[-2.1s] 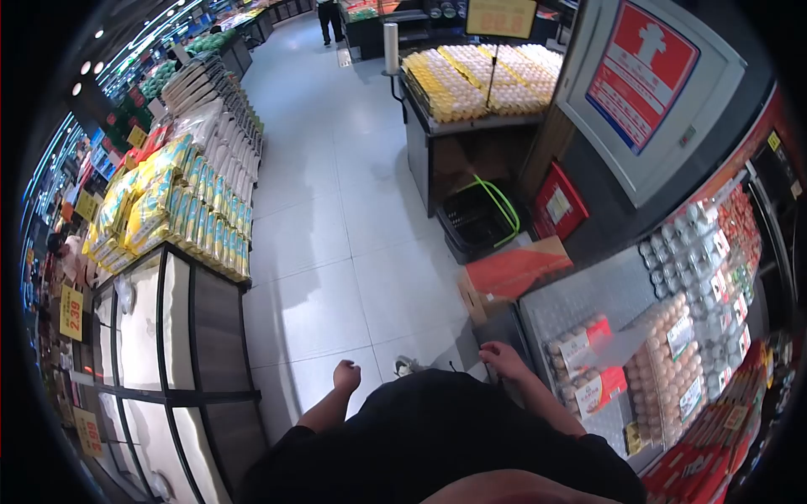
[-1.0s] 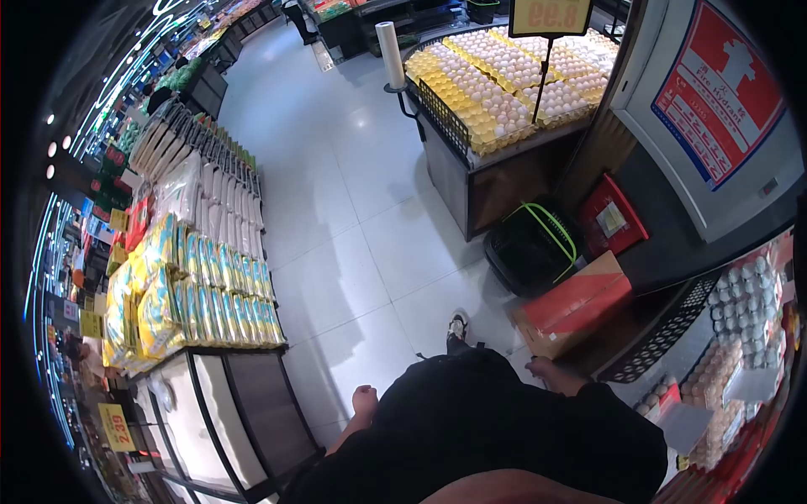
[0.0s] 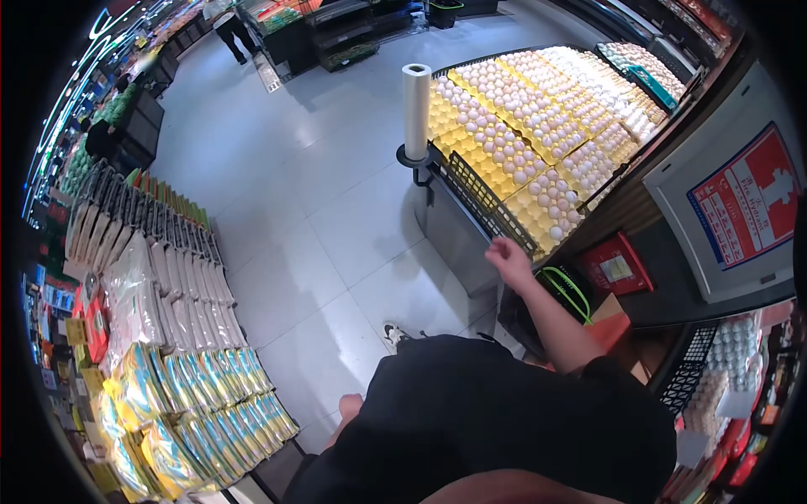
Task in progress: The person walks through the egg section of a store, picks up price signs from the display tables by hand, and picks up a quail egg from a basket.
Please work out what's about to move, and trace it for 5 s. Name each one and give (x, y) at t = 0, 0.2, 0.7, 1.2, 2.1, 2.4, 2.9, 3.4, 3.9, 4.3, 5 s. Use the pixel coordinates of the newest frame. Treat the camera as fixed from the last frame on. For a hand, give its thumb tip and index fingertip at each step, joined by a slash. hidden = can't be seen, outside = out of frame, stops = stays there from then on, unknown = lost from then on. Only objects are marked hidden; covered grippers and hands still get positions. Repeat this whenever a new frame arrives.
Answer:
left hand: (357, 397)/(356, 398) (321, 345)/(320, 346) (311, 239)/(310, 236) (410, 85)/(403, 61) (378, 62)/(394, 58) (309, 130)/(308, 131) (303, 123)/(301, 128) (322, 105)/(319, 109) (378, 58)/(376, 59) (403, 54)/(401, 57) (438, 39)/(436, 41)
right hand: (487, 256)/(494, 243) (444, 160)/(461, 142) (412, 93)/(430, 71) (406, 94)/(422, 81) (405, 125)/(433, 124) (386, 159)/(393, 175) (376, 64)/(388, 60) (448, 37)/(457, 35) (474, 35)/(480, 36) (493, 39)/(499, 41) (508, 22)/(513, 24)

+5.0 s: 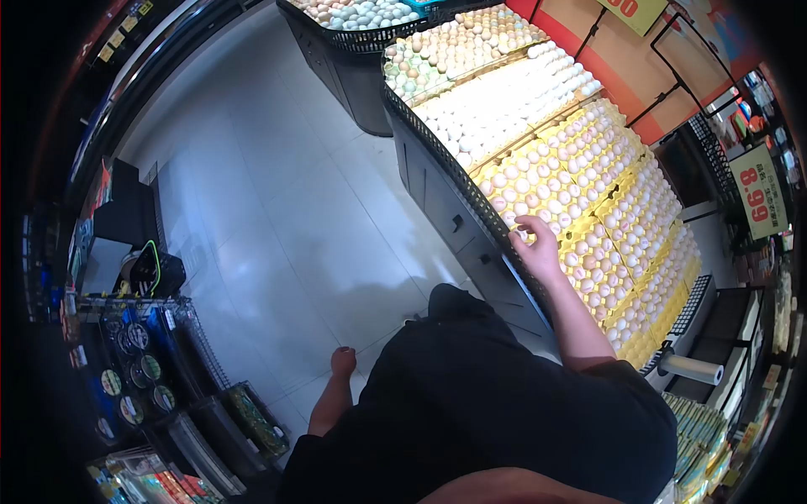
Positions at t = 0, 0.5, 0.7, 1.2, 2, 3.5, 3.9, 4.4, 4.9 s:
left hand: (352, 349)/(348, 349) (326, 291)/(322, 293) (311, 245)/(308, 247) (302, 224)/(301, 228) (253, 174)/(253, 180) (238, 105)/(238, 110) (225, 76)/(225, 80) (225, 82)/(225, 84) (222, 54)/(221, 57)
right hand: (513, 235)/(519, 222) (437, 109)/(440, 100) (408, 73)/(409, 65) (405, 61)/(407, 61) (322, 37)/(324, 36) outside outside outside outside

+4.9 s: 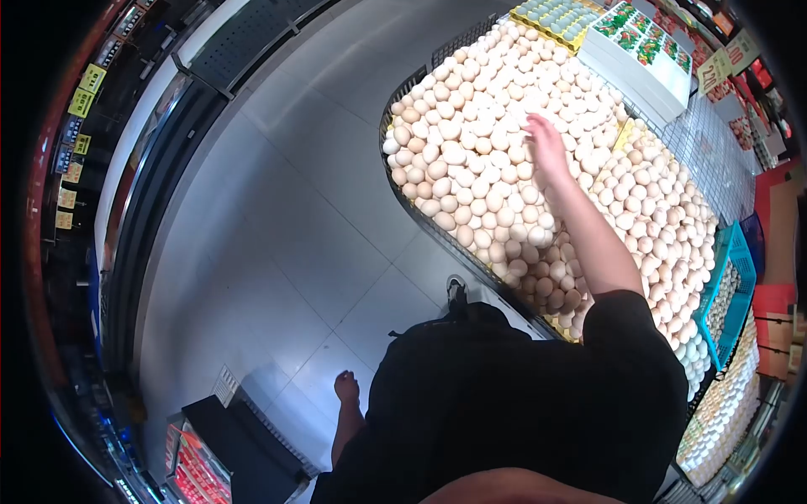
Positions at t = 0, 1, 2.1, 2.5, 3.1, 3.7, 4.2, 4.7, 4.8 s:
left hand: (352, 374)/(349, 372) (284, 245)/(286, 247) (281, 140)/(281, 145) (307, 103)/(308, 106) (346, 33)/(346, 36) (365, 26)/(362, 29) outside outside outside
right hand: (534, 128)/(530, 122) (393, 71)/(395, 73) (395, 3)/(397, 4) (410, 12)/(411, 13) (428, 1)/(434, 5) outside outside outside outside

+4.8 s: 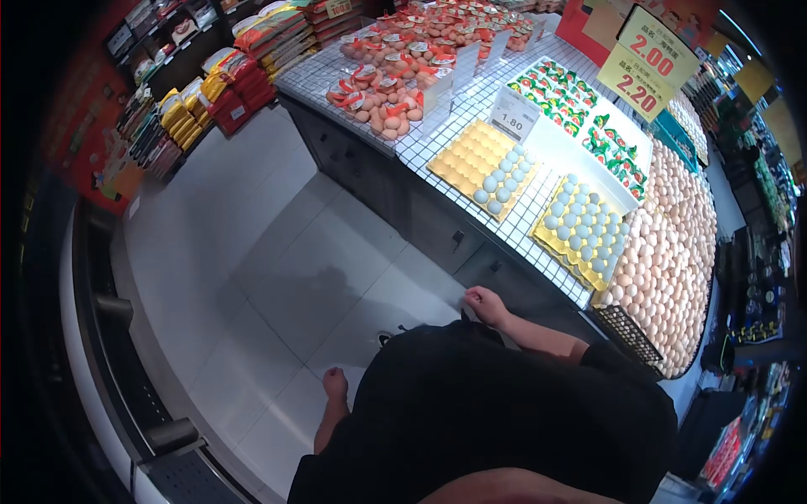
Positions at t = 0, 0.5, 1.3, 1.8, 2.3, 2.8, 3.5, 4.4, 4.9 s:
left hand: (339, 370)/(336, 370) (320, 351)/(318, 352) (315, 252)/(312, 254) (327, 203)/(324, 204) (320, 183)/(319, 184) (342, 151)/(344, 151) (431, 107)/(428, 101) (433, 83)/(431, 85) (433, 79)/(429, 77)
right hand: (467, 299)/(467, 295) (501, 344)/(508, 345) (456, 245)/(457, 248) (480, 293)/(480, 290) (439, 252)/(443, 260) (426, 277)/(429, 287) (461, 291)/(461, 299) (468, 133)/(480, 133) (444, 107)/(449, 104)

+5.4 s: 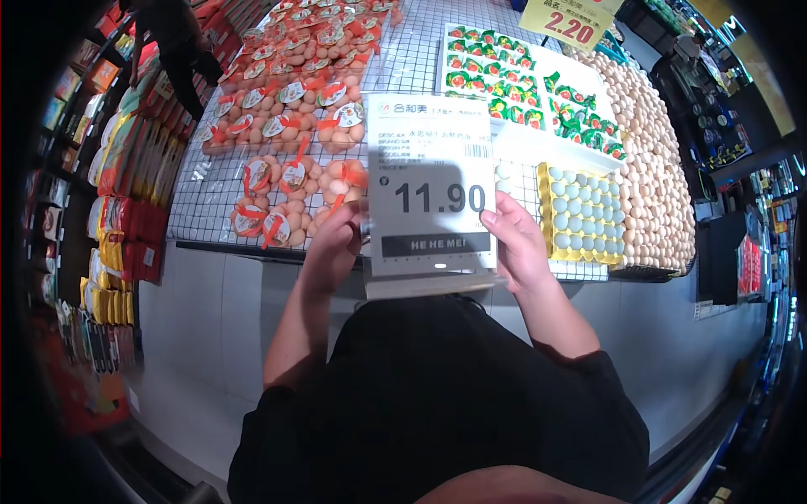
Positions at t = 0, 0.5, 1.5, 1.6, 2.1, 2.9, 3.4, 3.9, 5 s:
white 11.90 price sign in clear acrylic stand: (431, 192) (444, 233) (460, 239) (459, 240) (458, 241) (449, 232) (430, 189) (394, 182) (381, 205)
left hand: (345, 224)/(378, 201) (380, 262)/(405, 223) (400, 261)/(423, 234) (398, 260)/(422, 234) (396, 257)/(423, 233) (395, 239)/(413, 225) (342, 252)/(345, 241) (330, 304)/(325, 296) (301, 313)/(301, 309)
right hand: (483, 214)/(471, 197) (507, 253)/(491, 226) (529, 246)/(487, 233) (526, 248)/(485, 236) (526, 255)/(484, 237) (496, 203)/(474, 216) (447, 194)/(441, 202) (392, 201)/(404, 208) (374, 239)/(384, 227)

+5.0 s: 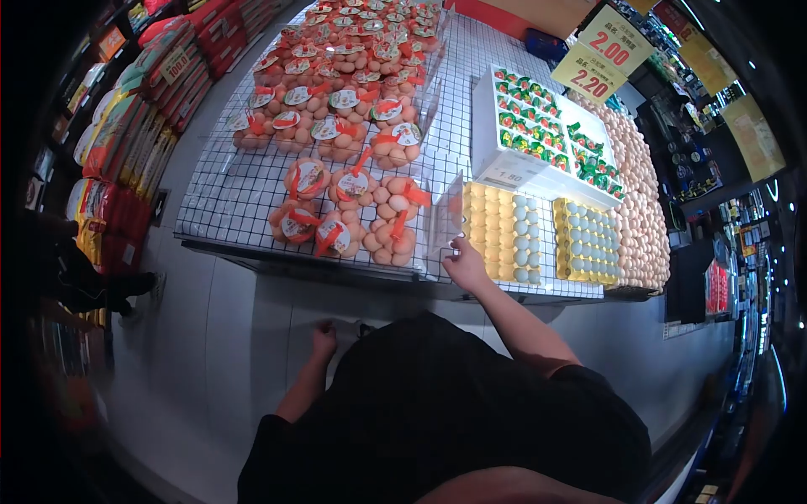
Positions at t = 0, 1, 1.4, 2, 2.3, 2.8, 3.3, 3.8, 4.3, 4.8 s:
white 11.90 price sign in clear acrylic stand: (445, 224) (445, 208) (445, 208) (445, 208) hidden hidden hidden hidden hidden hidden
white 13.90 price sign in clear acrylic stand: (431, 111) (438, 110) (440, 104) (514, 86) (508, 174) (496, 207) (499, 208) (491, 216) (508, 212) (504, 218)
left hand: (333, 328)/(331, 324) (337, 336)/(332, 336) (346, 376)/(347, 379) (260, 281)/(264, 278) (313, 210)/(323, 194) (477, 255)/(472, 217) (499, 256)/(477, 225) (493, 278)/(480, 239) (510, 254)/(500, 222) (508, 262)/(495, 227)
right hand: (449, 255)/(455, 245) (431, 121)/(449, 111) (446, 117)/(453, 110) (550, 94)/(540, 92) (570, 137)/(541, 118) (551, 170)/(528, 162) (548, 213)/(528, 197) (543, 216)/(522, 205) (552, 214)/(535, 206) (549, 218)/(532, 212)

